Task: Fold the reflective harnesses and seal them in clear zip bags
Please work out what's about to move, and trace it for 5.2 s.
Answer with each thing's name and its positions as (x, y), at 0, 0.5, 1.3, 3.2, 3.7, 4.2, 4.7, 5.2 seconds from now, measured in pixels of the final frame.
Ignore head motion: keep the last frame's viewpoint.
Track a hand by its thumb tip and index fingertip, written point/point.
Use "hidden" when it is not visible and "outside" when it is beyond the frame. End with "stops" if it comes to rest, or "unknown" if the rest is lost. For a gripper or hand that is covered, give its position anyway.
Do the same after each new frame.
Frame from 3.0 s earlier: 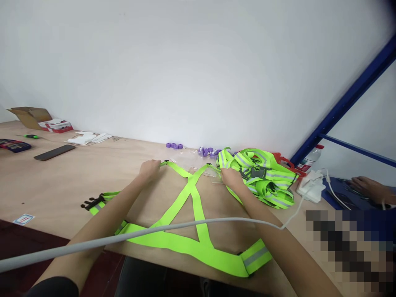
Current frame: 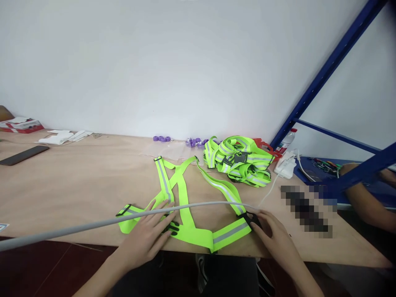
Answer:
left hand: (168, 231)/(180, 212) (248, 275)/(252, 237) (253, 266)/(250, 231) (207, 205)/(216, 204) (218, 196)/(220, 191) (206, 218)/(209, 207) (176, 235)/(184, 212) (171, 238)/(181, 215)
right hand: (253, 223)/(253, 214) (258, 233)/(251, 216) (245, 222)/(240, 210) (211, 211)/(202, 205) (223, 214)/(225, 189) (248, 231)/(233, 213) (242, 227)/(235, 221) (214, 195)/(212, 190)

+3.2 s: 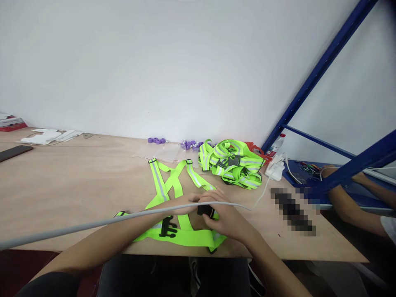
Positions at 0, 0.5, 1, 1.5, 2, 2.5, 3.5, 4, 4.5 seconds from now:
neon green reflective harness: (181, 208) (179, 206) (183, 206) (180, 205) (180, 207) (182, 206) (184, 202) (184, 200) (185, 198)
left hand: (201, 206)/(210, 206) (213, 198)/(214, 192) (201, 220)/(203, 209) (170, 238)/(178, 215) (165, 241)/(176, 218) (162, 238)/(172, 215) (188, 154)/(186, 153) (191, 154)/(189, 154) (190, 150)/(188, 148)
right hand: (206, 213)/(197, 207) (217, 216)/(219, 191) (240, 232)/(227, 214) (235, 227)/(229, 222) (208, 197)/(206, 192) (212, 182)/(215, 183) (201, 222)/(194, 213) (202, 240)/(193, 232) (203, 243)/(193, 224)

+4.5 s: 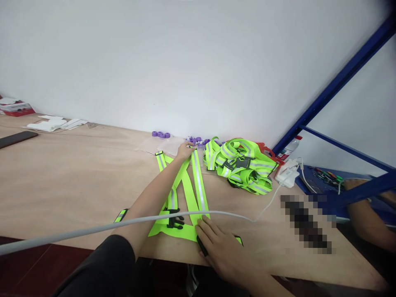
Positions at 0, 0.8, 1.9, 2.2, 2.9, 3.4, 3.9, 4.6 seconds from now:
neon green reflective harness: (187, 198) (182, 200) (181, 203) stops
left hand: (196, 147)/(193, 145) (171, 157)/(170, 151) (170, 226)/(176, 209) (170, 227)/(174, 214) (169, 231)/(179, 214) (170, 225)/(177, 216) (169, 228)/(176, 218) (168, 230)/(176, 225)
right hand: (204, 250)/(194, 228) (209, 253)/(191, 228) (206, 243)/(197, 216) (206, 244)/(201, 224) (210, 243)/(199, 217) (203, 238)/(194, 215) (200, 240)/(193, 214) (200, 239)/(193, 213)

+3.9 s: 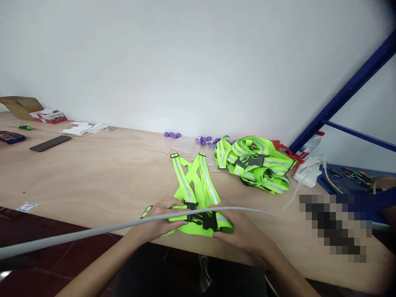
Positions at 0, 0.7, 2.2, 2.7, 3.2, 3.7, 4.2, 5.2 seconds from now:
left hand: (185, 221)/(190, 212) (184, 222)/(190, 218) (182, 218)/(184, 218) (182, 217)/(184, 217) (185, 219)/(186, 212) (189, 227)/(199, 208) (188, 226)/(197, 210) (191, 229)/(198, 207)
right hand: (214, 234)/(206, 209) (213, 233)/(206, 208) (213, 230)/(206, 207) (212, 231)/(206, 207) (211, 228)/(206, 206) (211, 228)/(203, 210) (209, 227)/(203, 211) (202, 225)/(197, 208)

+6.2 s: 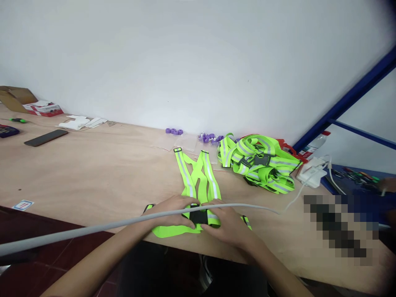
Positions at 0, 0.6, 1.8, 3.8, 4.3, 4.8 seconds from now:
left hand: (197, 229)/(203, 206) (163, 213)/(176, 199) (145, 217)/(156, 203) (149, 228)/(156, 209) (153, 224)/(154, 207) (155, 212)/(145, 212)
right hand: (204, 224)/(198, 208) (247, 226)/(227, 206) (254, 222)/(246, 216) (257, 241)/(242, 223) (252, 238)/(245, 220) (252, 232)/(257, 234)

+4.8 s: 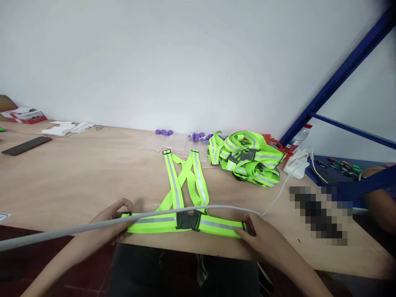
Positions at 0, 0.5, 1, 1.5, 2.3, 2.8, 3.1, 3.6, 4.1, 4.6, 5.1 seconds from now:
left hand: (139, 214)/(130, 215) (134, 214)/(135, 207) (136, 220)/(136, 213) (169, 213)/(170, 210) (204, 271)/(213, 222) (169, 156)/(168, 150) (171, 150)/(169, 148) (171, 145)/(168, 145) (170, 141)/(168, 140) (170, 138)/(170, 138) (173, 148)/(171, 142)
right hand: (239, 226)/(245, 228) (238, 220)/(236, 218) (243, 226)/(240, 225) (223, 206)/(216, 200) (184, 186)/(182, 172) (181, 170)/(179, 163) (167, 194)/(166, 178) (175, 182)/(173, 175) (175, 147)/(175, 149) (174, 146)/(176, 150) (172, 150)/(177, 155)

